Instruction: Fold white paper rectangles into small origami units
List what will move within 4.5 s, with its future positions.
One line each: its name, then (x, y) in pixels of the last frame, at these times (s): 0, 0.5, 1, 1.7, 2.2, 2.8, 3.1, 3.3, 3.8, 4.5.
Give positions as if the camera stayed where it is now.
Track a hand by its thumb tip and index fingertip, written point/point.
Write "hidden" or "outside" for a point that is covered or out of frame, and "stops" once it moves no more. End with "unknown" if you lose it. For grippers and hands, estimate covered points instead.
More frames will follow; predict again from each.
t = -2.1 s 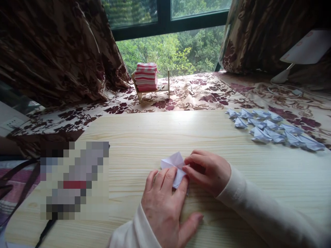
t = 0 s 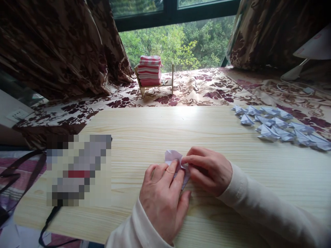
white folded origami paper: (177, 166) (179, 168) (179, 169) (176, 168) (179, 169) (181, 170) (180, 173) (179, 174) (179, 174) (180, 172)
left hand: (189, 188)/(187, 170) (188, 189)/(184, 167) (189, 188)/(184, 167) (160, 169)/(161, 158) (173, 168)/(173, 165) (176, 177)/(177, 168) (176, 178)/(176, 170) (175, 178)/(176, 170) (174, 182)/(176, 169) (170, 188)/(172, 172)
right hand: (190, 167)/(180, 166) (195, 167)/(182, 168) (196, 169)/(184, 170) (183, 170)/(188, 171) (182, 170)/(188, 170) (184, 171)/(187, 171) (185, 172)/(185, 172) (190, 172)/(182, 172) (193, 171)/(178, 170) (197, 171)/(179, 167)

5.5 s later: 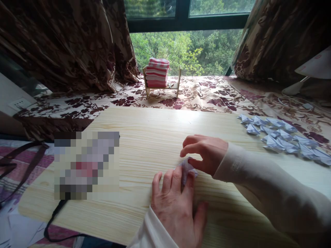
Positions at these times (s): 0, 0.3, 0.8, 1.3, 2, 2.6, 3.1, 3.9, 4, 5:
left hand: (207, 201)/(196, 173) (205, 202)/(194, 172) (206, 202)/(194, 171) (206, 201)/(194, 171) (206, 201)/(194, 173) (208, 201)/(194, 172) (208, 199)/(194, 170) (204, 202)/(195, 171) (195, 200)/(193, 175) (189, 197)/(194, 175)
right hand: (190, 159)/(181, 158) (188, 158)/(186, 162) (188, 159)/(185, 163) (189, 160)/(187, 160) (191, 165)/(200, 175) (206, 172)/(193, 174) (207, 170)/(187, 167) (197, 166)/(193, 165) (201, 167)/(193, 166) (201, 167)/(193, 167)

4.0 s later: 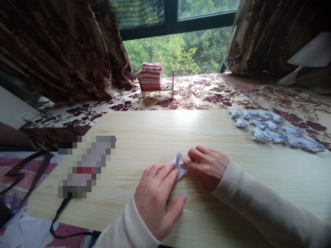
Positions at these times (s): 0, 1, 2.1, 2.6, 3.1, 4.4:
left hand: (182, 192)/(181, 169) (175, 189)/(179, 169) (191, 189)/(182, 167) stops
right hand: (190, 163)/(184, 162) (190, 163)/(184, 163) (195, 163)/(178, 161) (181, 166)/(173, 162) (179, 159)/(176, 159) (179, 166)/(175, 163)

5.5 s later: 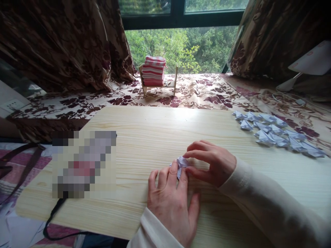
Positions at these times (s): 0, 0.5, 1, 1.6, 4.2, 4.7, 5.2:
white folded origami paper: (181, 166) (181, 166) (180, 163) (180, 173) (181, 174) (184, 183) (183, 177)
left hand: (198, 191)/(186, 170) (197, 191)/(187, 169) (195, 195)/(185, 168) (204, 218)/(189, 180) (203, 217)/(191, 184) (202, 215)/(191, 184) (201, 211)/(189, 180)
right hand: (187, 167)/(183, 160) (186, 166)/(182, 159) (175, 162)/(178, 155) (175, 171)/(175, 165) (179, 162)/(176, 157) unknown

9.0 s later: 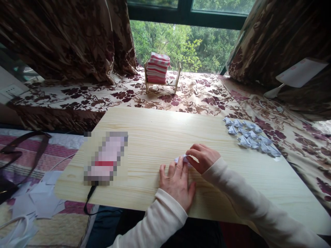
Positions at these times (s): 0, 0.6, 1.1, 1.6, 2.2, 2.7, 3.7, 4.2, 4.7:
left hand: (195, 181)/(187, 162) (195, 180)/(187, 163) (195, 181)/(187, 162) (194, 180)/(187, 162) (194, 180)/(188, 162) (180, 162)/(183, 159) (181, 162)/(183, 159) (182, 163)/(183, 159) (184, 165)/(183, 160)
right hand: (187, 156)/(186, 155) (186, 158)/(184, 159) (184, 158)/(183, 160) (187, 161)/(182, 160) (190, 162)/(182, 160) (192, 163)/(181, 158) (193, 163)/(181, 160) (193, 166)/(183, 160) (205, 170)/(193, 158)

